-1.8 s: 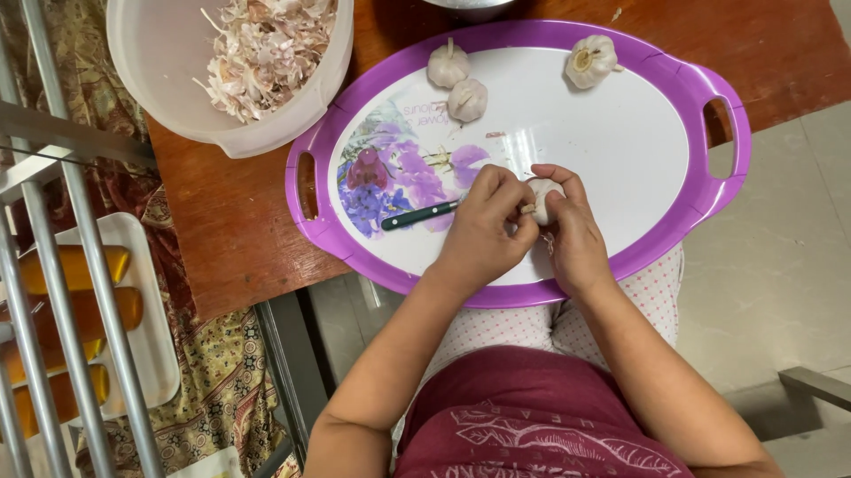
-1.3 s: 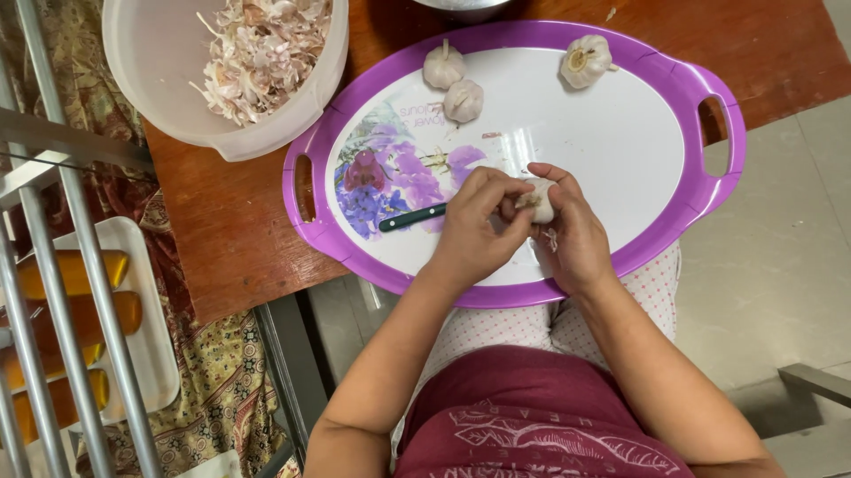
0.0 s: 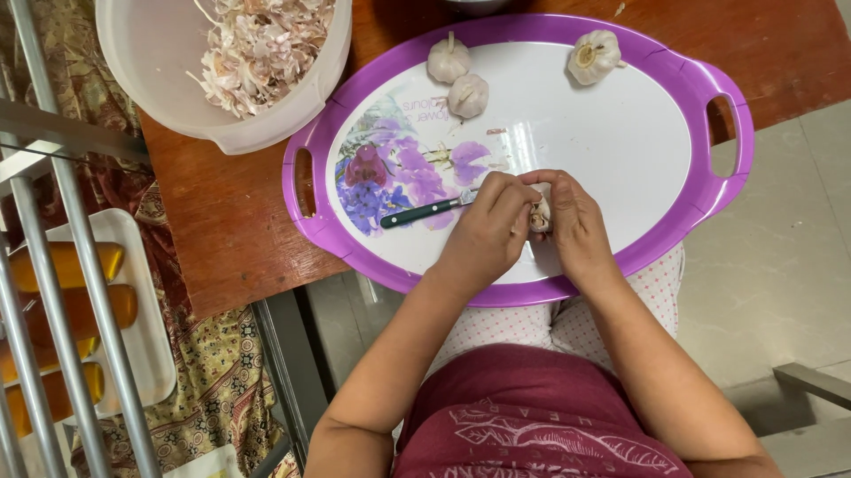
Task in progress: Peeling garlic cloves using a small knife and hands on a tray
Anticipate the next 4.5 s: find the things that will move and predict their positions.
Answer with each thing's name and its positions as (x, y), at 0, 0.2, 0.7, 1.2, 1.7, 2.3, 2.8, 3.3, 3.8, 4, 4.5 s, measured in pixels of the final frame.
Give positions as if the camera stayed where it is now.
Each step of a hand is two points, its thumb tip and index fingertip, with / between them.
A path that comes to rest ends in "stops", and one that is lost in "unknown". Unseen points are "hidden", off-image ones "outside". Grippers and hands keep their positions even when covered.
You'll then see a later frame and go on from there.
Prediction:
partly peeled garlic bulb: (539, 210) (538, 209) (535, 213) (536, 207) (535, 200) (530, 203) (527, 212) (525, 222) (533, 208) (535, 206) (541, 208)
left hand: (528, 203)/(540, 198) (513, 188)/(525, 187) (501, 180)/(509, 181) outside (275, 53)/outside (521, 222)/(535, 214) (514, 225)/(526, 217) (514, 238)/(516, 237) (531, 223)/(521, 196) (524, 212)/(521, 196) (488, 199)/(491, 191)
right hand: (560, 177)/(518, 180) (565, 175)/(531, 180) (559, 180)/(529, 184) (557, 181)/(528, 179) (553, 186)/(535, 172) (550, 184)/(523, 167) (539, 178)/(514, 172) (524, 188)/(504, 199) (552, 174)/(522, 174) (551, 185)/(521, 180) (566, 183)/(535, 177)

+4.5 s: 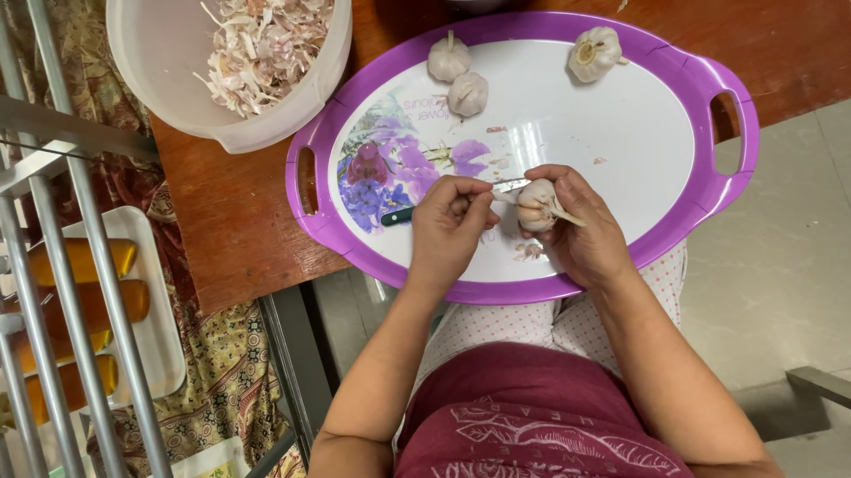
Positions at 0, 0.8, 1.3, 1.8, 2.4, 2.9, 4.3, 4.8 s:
partly peeled garlic bulb: (537, 206) (528, 203) (539, 214) (534, 213) (538, 220) (536, 214) (545, 182) (584, 168)
small green-handled knife: (495, 187) (495, 187) (495, 187) (495, 187) (495, 187) (495, 187) (456, 199) (476, 249)
left hand: (484, 197)/(487, 189) (320, 69)/(321, 35) (529, 218)/(542, 213) (521, 201)/(529, 201) (524, 212)/(539, 214) (501, 196)/(514, 190) (440, 218)/(441, 195) (465, 265)/(479, 227)
right hand: (562, 181)/(531, 175) (548, 185)/(516, 172) (556, 190)/(522, 181) (546, 186)/(516, 187) (555, 184)/(520, 193) (559, 183)/(526, 184) (569, 174)/(548, 162) (658, 135)/(580, 142)

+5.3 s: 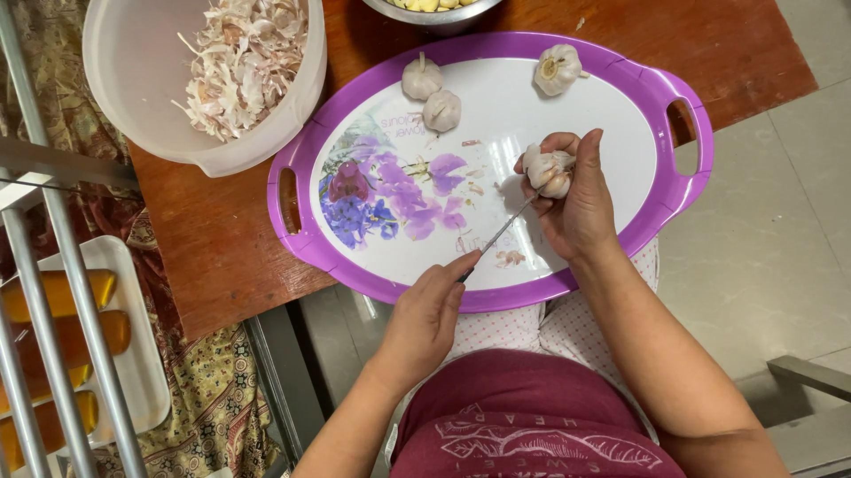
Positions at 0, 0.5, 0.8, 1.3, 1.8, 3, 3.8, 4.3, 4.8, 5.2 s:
partly peeled garlic bulb: (549, 171) (535, 178) (537, 178) (533, 169) (535, 170) (515, 186) (383, 177) (373, 229) (496, 192) (498, 203)
small green-handled knife: (479, 256) (474, 256) (478, 254) (482, 254) (451, 223) (463, 217) stops
small cluster of garlic cloves: hidden hidden hidden hidden hidden (448, 168) (462, 182) stops
left hand: (455, 287)/(476, 256) (454, 290)/(475, 260) (454, 290)/(474, 261) (463, 282)/(481, 249) (441, 247)/(440, 229) (448, 176)/(450, 151) (603, 376)/(609, 379) (602, 379)/(610, 375) (560, 318)/(568, 312) (483, 227)/(485, 202)
right hand: (605, 130)/(547, 149) (558, 139)/(531, 158) (557, 139)/(533, 152) (558, 148)/(538, 131) (538, 186)/(541, 145) (512, 210)/(514, 164) (394, 201)/(364, 148) (383, 250)/(356, 199) (500, 213)/(492, 158) (499, 226)/(503, 178)

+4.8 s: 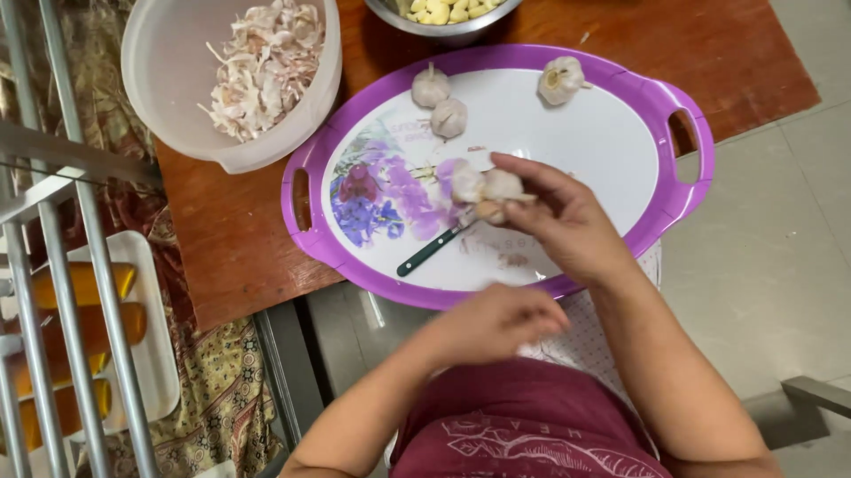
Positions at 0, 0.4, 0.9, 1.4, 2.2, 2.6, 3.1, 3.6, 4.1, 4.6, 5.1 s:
partly peeled garlic bulb: (495, 193) (498, 204) (493, 206) (502, 198) (507, 199) (506, 201) (507, 203) (520, 189) (520, 187) (518, 184) (516, 191)
tan garlic clove: hidden hidden hidden (468, 200) (425, 185) stops
tan garlic clove: hidden hidden hidden hidden hidden hidden (490, 213) (476, 202) (457, 204) (453, 192) (450, 180)
left hand: (557, 319)/(565, 314) (482, 227)/(484, 202) (478, 224)/(479, 204) (476, 205)/(483, 199) (489, 222)/(491, 199) (490, 222)/(489, 208) (493, 224)/(487, 208) (480, 207)/(494, 194) (469, 202)/(474, 190) (479, 201)/(483, 176) (498, 218)/(495, 196)
right hand: (498, 212)/(492, 160) (499, 227)/(504, 181) (489, 224)/(496, 183) (498, 214)/(507, 176) (505, 220)/(517, 178) (505, 220)/(517, 180) (508, 221)/(518, 184) (524, 203)/(530, 174) (526, 206)/(535, 171) (527, 204)/(537, 174) (516, 206)/(526, 191)

